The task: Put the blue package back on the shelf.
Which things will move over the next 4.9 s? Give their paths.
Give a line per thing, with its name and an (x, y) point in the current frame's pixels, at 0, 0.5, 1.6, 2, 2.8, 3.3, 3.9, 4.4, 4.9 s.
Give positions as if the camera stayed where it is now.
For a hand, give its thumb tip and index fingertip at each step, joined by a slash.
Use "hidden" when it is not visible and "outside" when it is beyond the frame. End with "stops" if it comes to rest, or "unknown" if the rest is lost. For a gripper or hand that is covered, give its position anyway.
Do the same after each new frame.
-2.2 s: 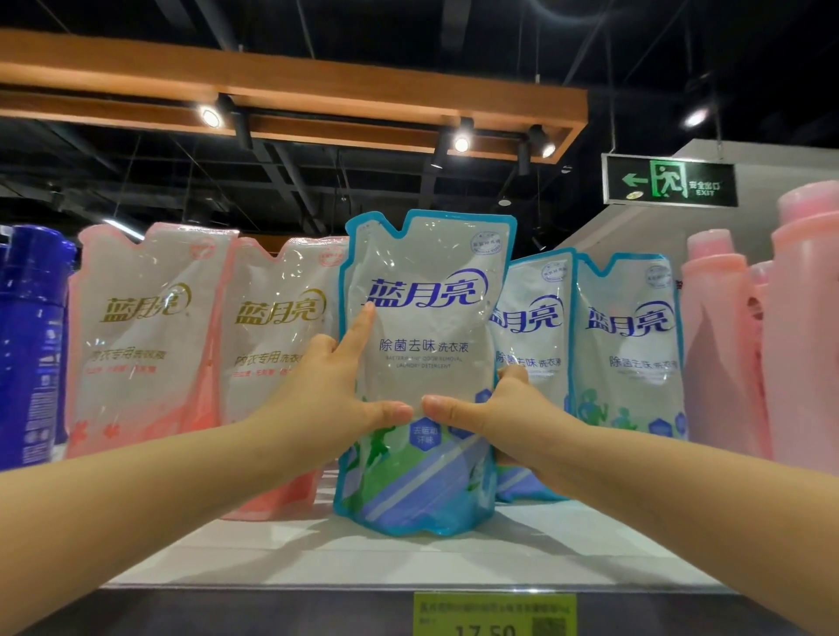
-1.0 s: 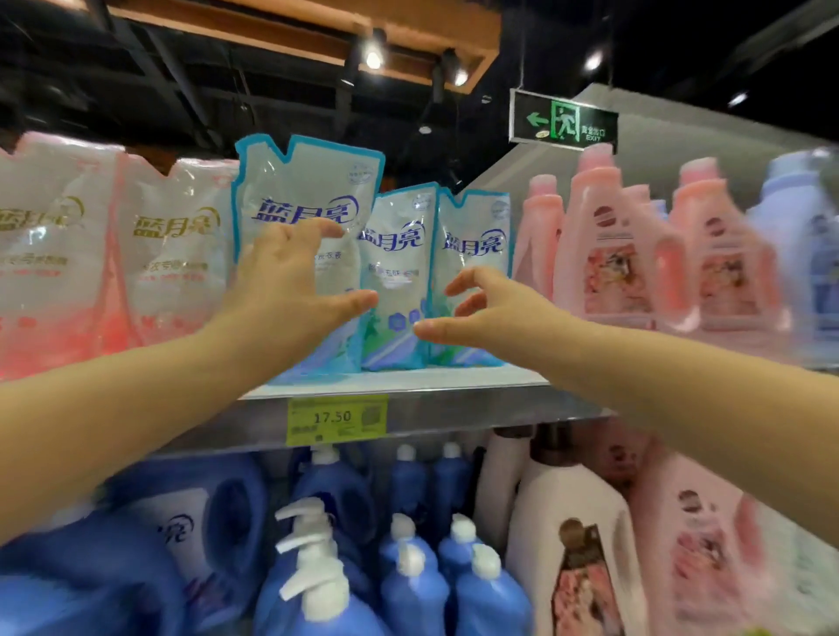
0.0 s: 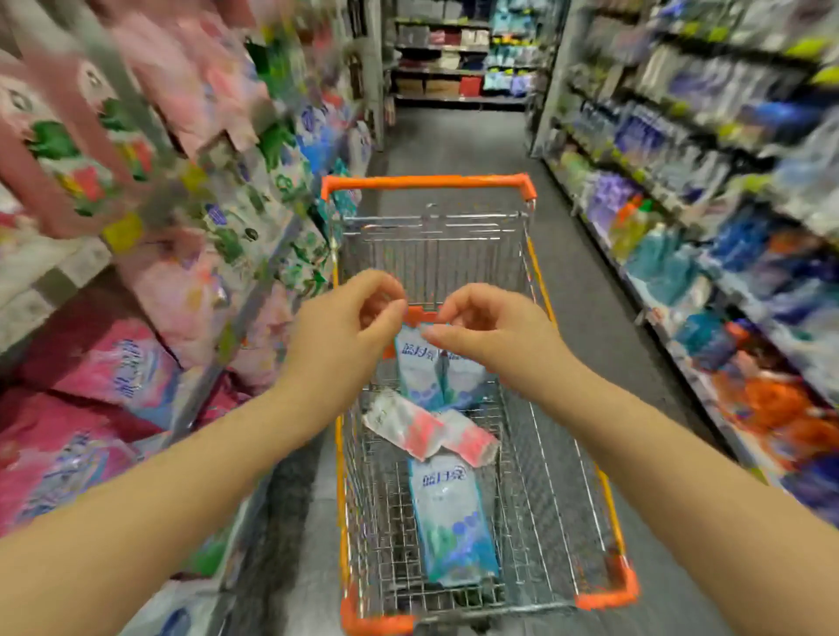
blue detergent refill pouch: (452, 518) (452, 518) (459, 502) (475, 421) hidden hidden hidden hidden hidden
left hand: (405, 304)/(408, 303) (441, 389)/(429, 377) (453, 470)/(443, 509) (462, 403)/(456, 408) unknown
right hand: (416, 339)/(438, 329) (465, 403)/(476, 397) (446, 479)/(458, 500) (464, 406)/(474, 414) unknown

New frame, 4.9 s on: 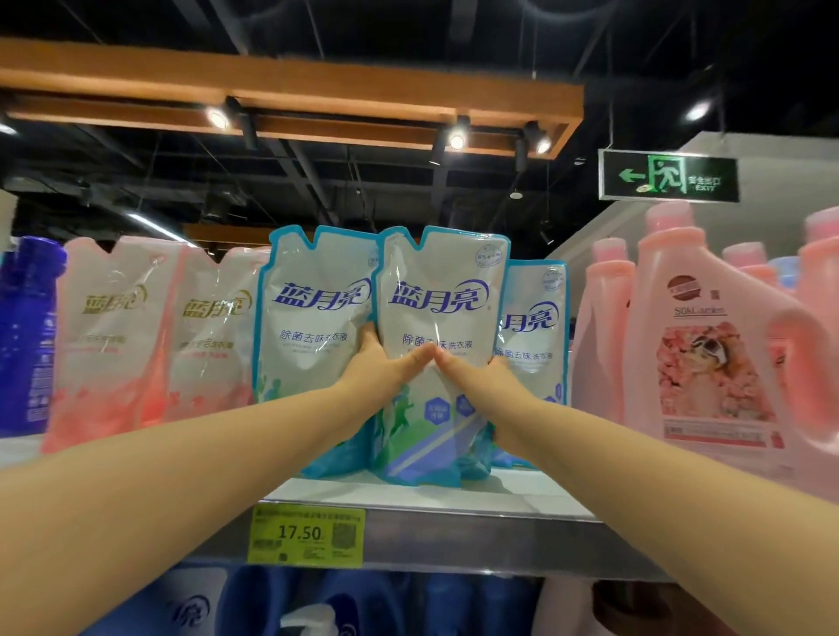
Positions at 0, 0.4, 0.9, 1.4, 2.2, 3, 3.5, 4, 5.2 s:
left hand: (438, 345)/(387, 325) (431, 318)/(400, 334) (362, 365)/(374, 320) (360, 367)/(372, 308) (331, 386)/(358, 351) outside unknown
right hand: (422, 337)/(462, 354) (432, 342)/(480, 362) (427, 372)/(489, 371) (418, 371)/(485, 374) (421, 366)/(500, 385) outside unknown

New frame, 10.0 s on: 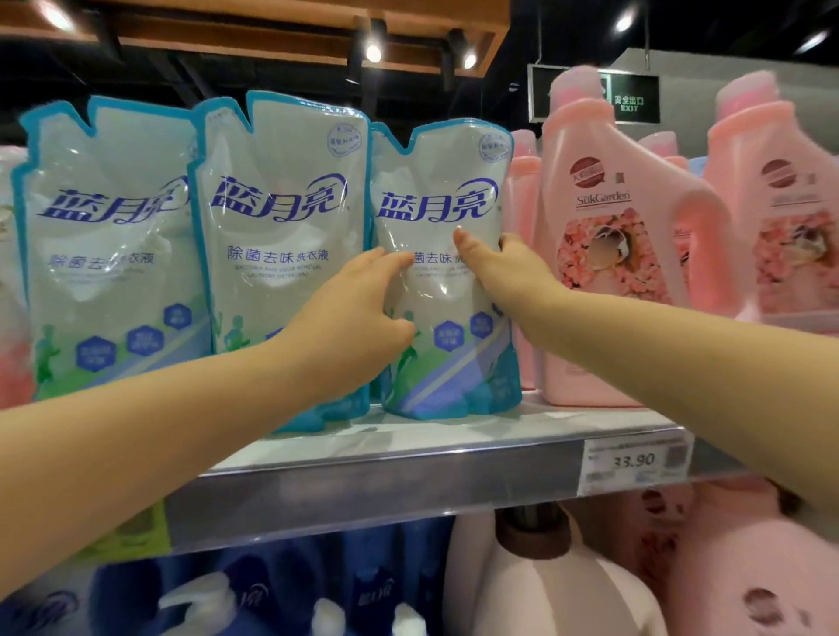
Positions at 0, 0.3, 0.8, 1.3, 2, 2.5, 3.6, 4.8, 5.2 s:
blue detergent refill pouch: (446, 269) (445, 267) (442, 268) (443, 267) (429, 252) stops
left hand: (406, 319)/(414, 242) (396, 322)/(421, 247) (390, 320)/(424, 245) (382, 324)/(412, 253) (500, 419)/(521, 409) unknown
right hand: (447, 224)/(470, 239) (453, 261)/(455, 290) (458, 265)/(451, 288) (440, 314)/(472, 289) (552, 400)/(549, 345) unknown

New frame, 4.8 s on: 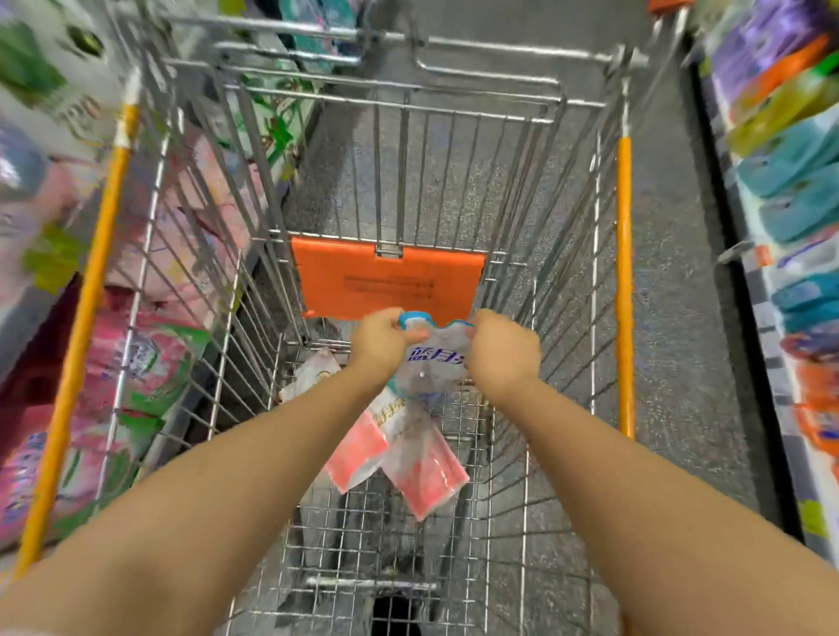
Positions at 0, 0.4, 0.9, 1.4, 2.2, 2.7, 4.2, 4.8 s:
blue detergent refill pouch: (434, 361) (466, 405) hidden hidden hidden hidden hidden hidden
left hand: (428, 331)/(411, 336) (462, 319)/(410, 329) unknown
right hand: (485, 333)/(479, 326) (537, 284)/(543, 285) unknown

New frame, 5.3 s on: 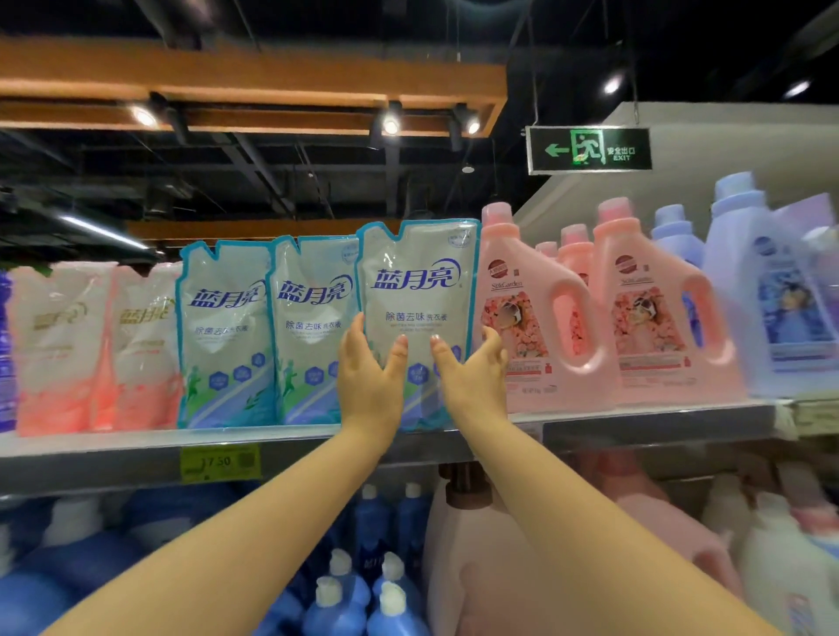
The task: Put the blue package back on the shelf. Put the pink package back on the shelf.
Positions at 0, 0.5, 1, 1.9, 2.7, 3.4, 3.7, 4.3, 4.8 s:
blue detergent refill pouch: (417, 321) (455, 357) stops
left hand: (400, 334)/(363, 310) (584, 574)/(544, 501) unknown
right hand: (435, 334)/(484, 321) (589, 582)/(607, 532) unknown

